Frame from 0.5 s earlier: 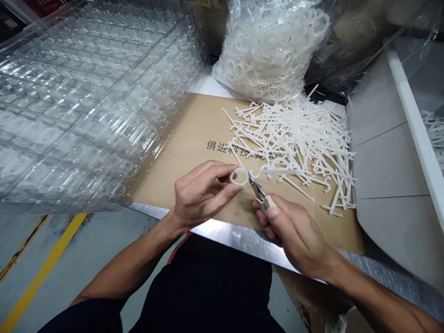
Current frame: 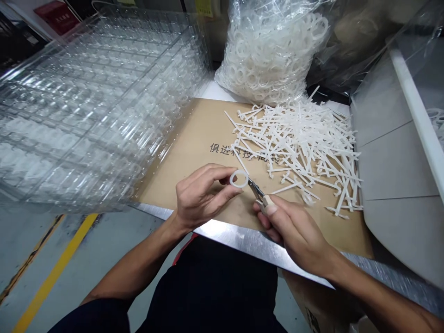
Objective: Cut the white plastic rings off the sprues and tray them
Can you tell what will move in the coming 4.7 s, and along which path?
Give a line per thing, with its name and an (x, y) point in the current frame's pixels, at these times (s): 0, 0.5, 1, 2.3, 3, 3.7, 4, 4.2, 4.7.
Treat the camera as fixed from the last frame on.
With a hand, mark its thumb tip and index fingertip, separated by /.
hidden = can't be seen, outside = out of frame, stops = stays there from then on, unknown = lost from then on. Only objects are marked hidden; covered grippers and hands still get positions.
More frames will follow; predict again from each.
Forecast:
cutting pliers with cream handles: (263, 198) (262, 199) (263, 200) (255, 221) (231, 253) (239, 239) (262, 214) (273, 193) (275, 187)
white plastic ring: (308, 198) (308, 198) (308, 198) (308, 198) (286, 188) (263, 178) (255, 151) (251, 143) (256, 152)
white plastic sprue: (297, 187) (297, 187) (297, 187) (297, 187) (295, 198) (271, 195) (276, 168) (274, 154) (290, 157)
left hand: (243, 188)/(240, 174) (247, 194)/(242, 177) (247, 195)/(244, 178) outside (329, 190)/(317, 188) (271, 183)/(269, 177) (260, 161)/(256, 143) (259, 155)/(250, 136) (268, 166)/(252, 149)
right hand: (263, 202)/(264, 224) (263, 203)/(263, 224) (263, 204)/(261, 223) (262, 236)/(255, 217) (238, 268)/(239, 237) (251, 256)/(246, 231) (265, 230)/(257, 213) (274, 205)/(263, 195) (282, 196)/(266, 201)

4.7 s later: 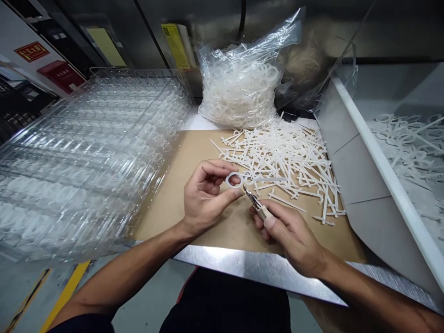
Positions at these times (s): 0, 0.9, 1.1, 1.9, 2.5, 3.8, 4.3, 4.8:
white plastic ring: (234, 180) (240, 183) (242, 183) (241, 185) (242, 187) (238, 189) (240, 191) (241, 192)
white plastic sprue: (264, 180) (269, 182) (272, 181) (276, 182) (277, 183) (280, 201) stops
left hand: (246, 191)/(230, 179) (242, 194)/(243, 171) (242, 193)/(244, 173) (243, 194)/(242, 178) (243, 196)/(244, 178) (247, 204)/(239, 180) (248, 203)/(240, 182) (249, 205)/(240, 184)

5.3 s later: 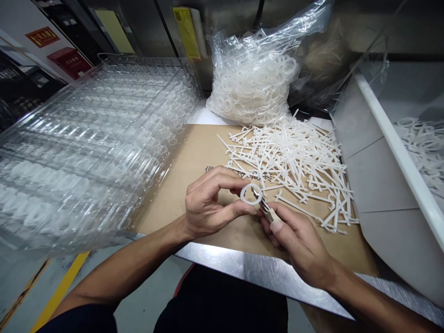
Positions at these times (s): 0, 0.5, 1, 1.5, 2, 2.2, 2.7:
cutting pliers with cream handles: (268, 211) (268, 211) (268, 211) (278, 199) (280, 188) (276, 192) (272, 207)
white plastic ring: (251, 194) (252, 194) (250, 190) (177, 240) outside hidden hidden
left hand: (257, 208)/(251, 185) (257, 207)/(250, 186) (255, 204)/(255, 180) (177, 265)/(198, 223) outside (7, 164)/(23, 157) (13, 162)/(25, 152)
right hand: (270, 217)/(262, 226) (270, 217)/(259, 224) (270, 217)/(260, 219) (277, 205)/(270, 199) (279, 205)/(278, 190) (275, 211)/(273, 193) (270, 220)/(266, 201)

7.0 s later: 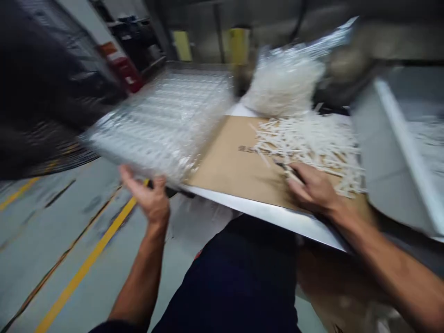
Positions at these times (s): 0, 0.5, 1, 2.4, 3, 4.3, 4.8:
cutting pliers with cream handles: (291, 173) (279, 171) (270, 188) (270, 189) (273, 186) (277, 173) (278, 166)
white plastic ring: hidden hidden hidden hidden hidden outside (317, 131)
white plastic sprue with ring: hidden hidden hidden hidden hidden outside (327, 149)
right hand: (288, 179)/(283, 169) (281, 180)/(281, 173) (274, 199)/(272, 185) (275, 199)/(275, 182) (279, 198)/(279, 181) (279, 184)/(281, 167) (278, 176)/(285, 159)

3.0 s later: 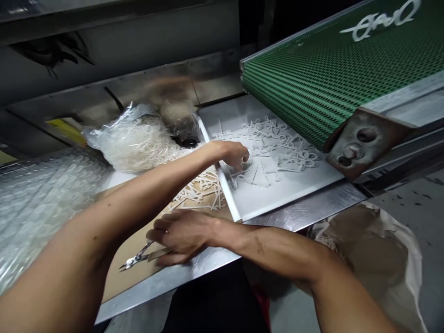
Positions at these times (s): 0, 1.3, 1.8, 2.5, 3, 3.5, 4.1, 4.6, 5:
cutting pliers with cream handles: (144, 256) (156, 231) (162, 219) (166, 215) (180, 208) (186, 206) (185, 206) (188, 207) (185, 211)
white plastic ring: hidden (159, 133) (133, 195) (105, 262) (123, 248) (125, 253) (130, 252) (131, 257) (125, 261)
white plastic sprue with ring: hidden (182, 148) (160, 198) (133, 258) (146, 243) (151, 241) (152, 240) (153, 241) (146, 245)
left hand: (236, 171)/(244, 165) (160, 131)/(162, 136) unknown
right hand: (152, 265)/(156, 241) (160, 242)/(163, 219) (164, 230)/(167, 207) (173, 221)/(176, 205) (184, 212)/(182, 199) (186, 212)/(185, 199) (184, 212)/(184, 198) (185, 210)/(185, 198) (184, 217)/(184, 202)

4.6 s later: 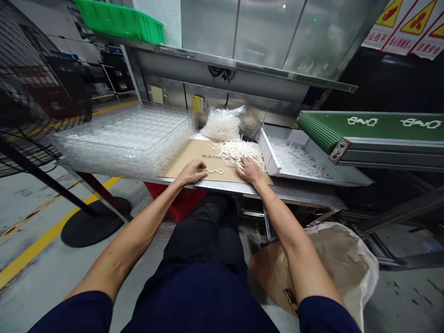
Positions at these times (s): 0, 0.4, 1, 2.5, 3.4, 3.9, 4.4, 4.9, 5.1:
cutting pliers with cream handles: (239, 166) (238, 166) (221, 159) (224, 165) stops
white plastic ring: (205, 171) (204, 170) (205, 156) (211, 161) stops
white plastic sprue with ring: (216, 171) (215, 169) (212, 147) (220, 152) (221, 153) (222, 153) (227, 152) stops
left hand: (207, 173)/(206, 169) (208, 171)/(208, 170) (208, 158)/(206, 154) (213, 165)/(212, 158) stops
right hand: (238, 166)/(240, 160) (237, 168)/(239, 161) (223, 161)/(218, 160) (224, 162)/(224, 172) (224, 162)/(225, 172) (225, 163)/(229, 172) (223, 164)/(228, 174) (223, 164)/(225, 173) (224, 165)/(223, 174)

